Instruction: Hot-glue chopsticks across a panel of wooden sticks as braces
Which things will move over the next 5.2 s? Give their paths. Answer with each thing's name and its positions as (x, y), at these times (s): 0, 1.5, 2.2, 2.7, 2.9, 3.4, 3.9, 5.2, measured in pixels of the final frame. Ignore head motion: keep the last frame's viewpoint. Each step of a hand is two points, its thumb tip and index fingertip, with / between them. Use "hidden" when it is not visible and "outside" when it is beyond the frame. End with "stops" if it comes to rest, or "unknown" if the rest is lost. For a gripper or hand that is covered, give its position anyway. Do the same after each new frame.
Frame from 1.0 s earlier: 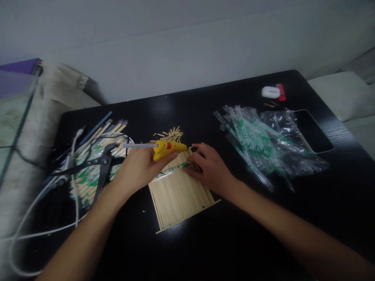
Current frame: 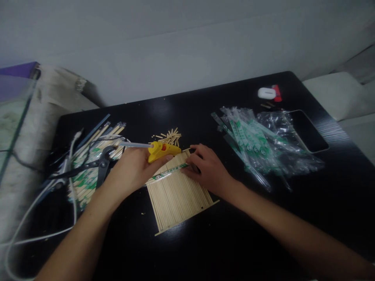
yellow hot glue gun: (163, 150) (168, 149) (167, 152) (163, 152) (156, 153) (146, 161) (136, 168) hidden
left hand: (171, 156)/(150, 172) (176, 155)/(162, 165) (174, 158)/(160, 168) (170, 160)/(159, 168) (162, 162)/(151, 170) unknown

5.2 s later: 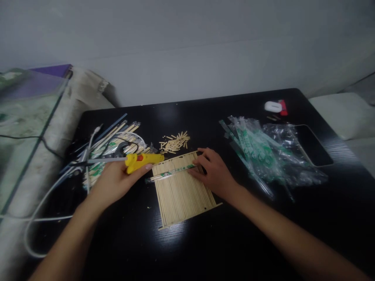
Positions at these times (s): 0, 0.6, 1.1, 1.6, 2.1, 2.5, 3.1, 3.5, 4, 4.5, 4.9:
yellow hot glue gun: hidden (131, 167) (135, 163) (112, 151) (127, 156) (132, 163) stops

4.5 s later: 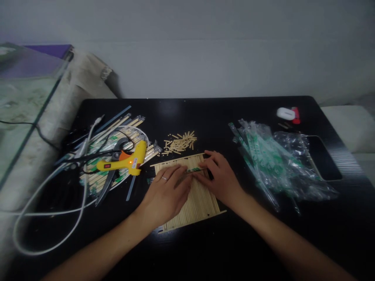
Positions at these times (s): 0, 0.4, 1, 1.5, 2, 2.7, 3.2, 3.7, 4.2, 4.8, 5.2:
left hand: (187, 186)/(193, 176) (186, 187)/(192, 176) (185, 186)/(190, 173) (185, 184)/(182, 164) (185, 184)/(183, 164) (184, 184)/(183, 165) (185, 184)/(188, 168) (193, 177)/(194, 155) (194, 178)/(197, 157) (192, 176)/(197, 153) (192, 168)/(197, 153)

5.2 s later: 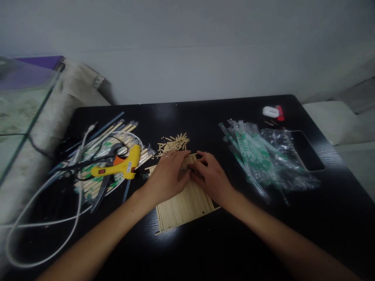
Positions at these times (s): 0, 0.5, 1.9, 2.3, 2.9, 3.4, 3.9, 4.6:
left hand: (185, 169)/(190, 154) (187, 171)/(195, 153) (163, 144)/(162, 141) (165, 182)/(174, 179) (166, 195)/(174, 191) (167, 195)/(175, 191) (170, 195)/(175, 193) (170, 195)/(175, 194)

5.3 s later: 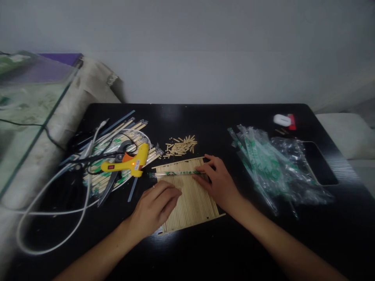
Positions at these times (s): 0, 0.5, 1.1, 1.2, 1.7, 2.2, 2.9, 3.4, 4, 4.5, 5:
left hand: (176, 195)/(181, 195) (175, 194)/(182, 193) (175, 195)/(182, 193) (175, 194)/(183, 193) (177, 196)/(183, 194) (178, 197)/(184, 195) (177, 199)/(185, 195) (171, 202)/(184, 196) (172, 199)/(183, 194) (169, 193)/(169, 173) (174, 193)/(175, 178)

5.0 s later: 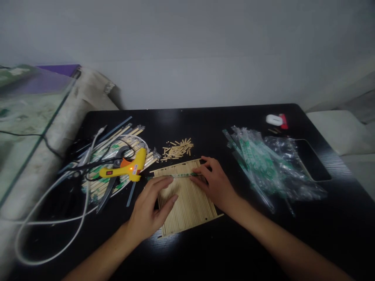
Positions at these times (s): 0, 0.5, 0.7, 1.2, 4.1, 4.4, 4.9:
left hand: (172, 196)/(173, 181) (173, 194)/(181, 181) (175, 194)/(182, 178) (174, 193)/(182, 177) (169, 184)/(180, 175) (172, 190)/(180, 177) (175, 193)/(183, 178)

